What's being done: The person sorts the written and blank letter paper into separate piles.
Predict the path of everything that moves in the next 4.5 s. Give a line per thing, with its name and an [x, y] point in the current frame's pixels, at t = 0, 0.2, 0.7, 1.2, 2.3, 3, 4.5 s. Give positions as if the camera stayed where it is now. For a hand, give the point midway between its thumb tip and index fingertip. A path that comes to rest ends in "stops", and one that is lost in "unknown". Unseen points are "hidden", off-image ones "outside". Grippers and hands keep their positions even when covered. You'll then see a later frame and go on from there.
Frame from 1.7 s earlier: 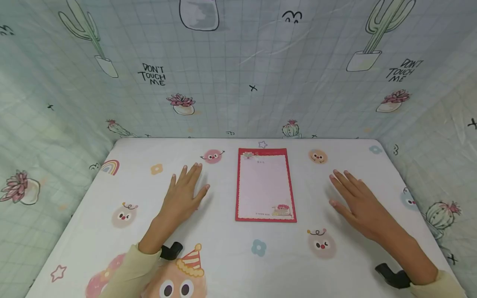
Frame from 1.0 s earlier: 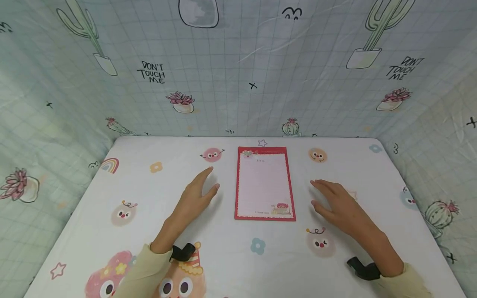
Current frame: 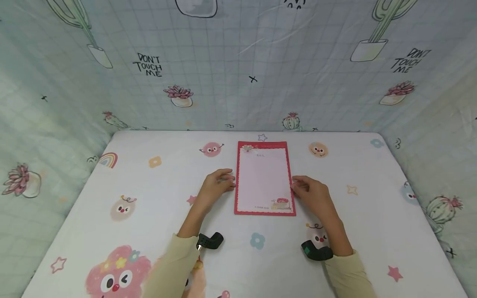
red-bordered pink letter paper: [264, 177] [264, 177] [265, 176] [264, 179] [267, 175] [280, 174] [303, 175]
left hand: [230, 176] [234, 176] [236, 174] [239, 173] [240, 173] [252, 174] [274, 173]
right hand: [293, 183] [292, 183] [291, 182] [288, 180] [294, 176] [309, 175] [332, 178]

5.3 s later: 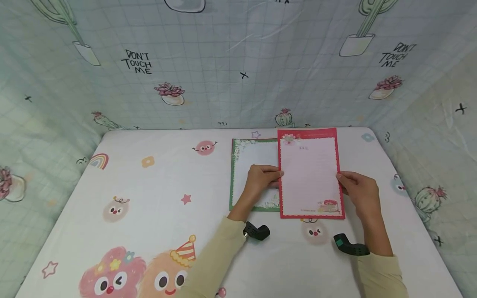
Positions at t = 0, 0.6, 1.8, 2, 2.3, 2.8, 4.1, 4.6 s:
left hand: [281, 173] [288, 173] [293, 169] [294, 170] [293, 170] [293, 171] [257, 160] [221, 160]
right hand: [339, 174] [345, 175] [346, 172] [347, 172] [347, 172] [347, 174] [345, 168] [310, 173]

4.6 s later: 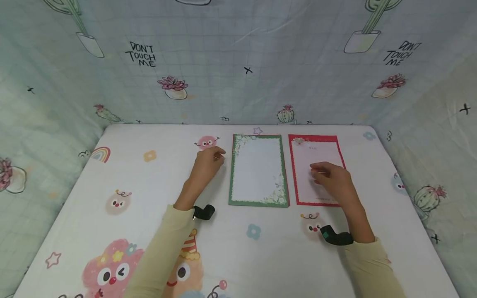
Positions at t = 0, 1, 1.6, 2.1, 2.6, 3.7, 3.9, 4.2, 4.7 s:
green-bordered white letter paper: [258, 169] [258, 169] [258, 168] [255, 169] [256, 170] [255, 163] [255, 160] [255, 160] [250, 159]
left hand: [223, 156] [230, 167] [232, 168] [229, 168] [234, 165] [228, 163] [227, 161] [227, 161] [222, 161]
right hand: [312, 170] [285, 171] [284, 171] [280, 170] [278, 171] [281, 164] [280, 163] [280, 164] [276, 164]

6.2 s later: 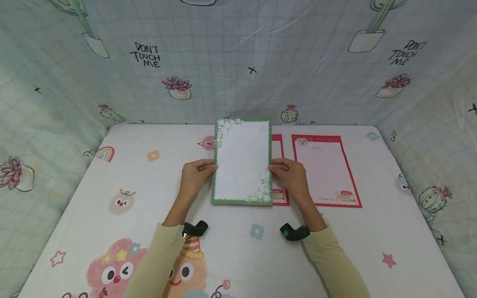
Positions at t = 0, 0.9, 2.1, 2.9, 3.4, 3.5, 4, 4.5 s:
green-bordered white letter paper: [242, 160] [235, 161] [223, 165] [213, 166] [211, 168] [211, 168] [205, 166] [201, 164]
left hand: [214, 164] [206, 166] [197, 171] [186, 170] [183, 172] [183, 172] [177, 170] [173, 166]
right hand: [269, 164] [260, 165] [249, 165] [238, 165] [237, 169] [236, 169] [231, 167] [226, 164]

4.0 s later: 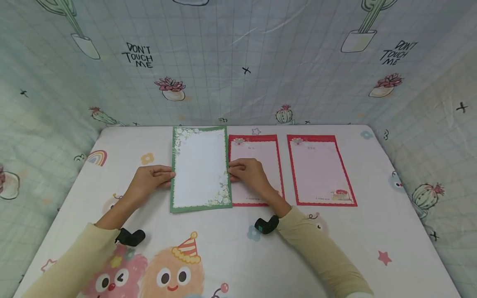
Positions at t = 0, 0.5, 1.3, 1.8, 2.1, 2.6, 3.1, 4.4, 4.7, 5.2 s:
left hand: [171, 172] [167, 168] [165, 168] [163, 169] [158, 169] [172, 169] [203, 174] [225, 173] stops
right hand: [226, 168] [222, 166] [218, 165] [215, 165] [218, 164] [244, 162] [274, 162] [281, 169] stops

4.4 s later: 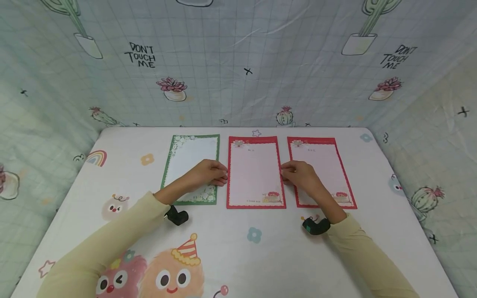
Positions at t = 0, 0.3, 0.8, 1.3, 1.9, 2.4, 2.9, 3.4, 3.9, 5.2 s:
red-bordered pink letter paper: [255, 171] [254, 171] [253, 171] [255, 171] [257, 166] [260, 163] [261, 162] [269, 160] [280, 161] [309, 162]
left hand: [225, 173] [225, 173] [226, 170] [228, 171] [230, 167] [231, 166] [232, 165] [240, 164] [251, 164] [281, 167]
right hand: [281, 170] [280, 170] [279, 168] [280, 169] [283, 165] [286, 162] [288, 162] [296, 160] [308, 160] [338, 160]

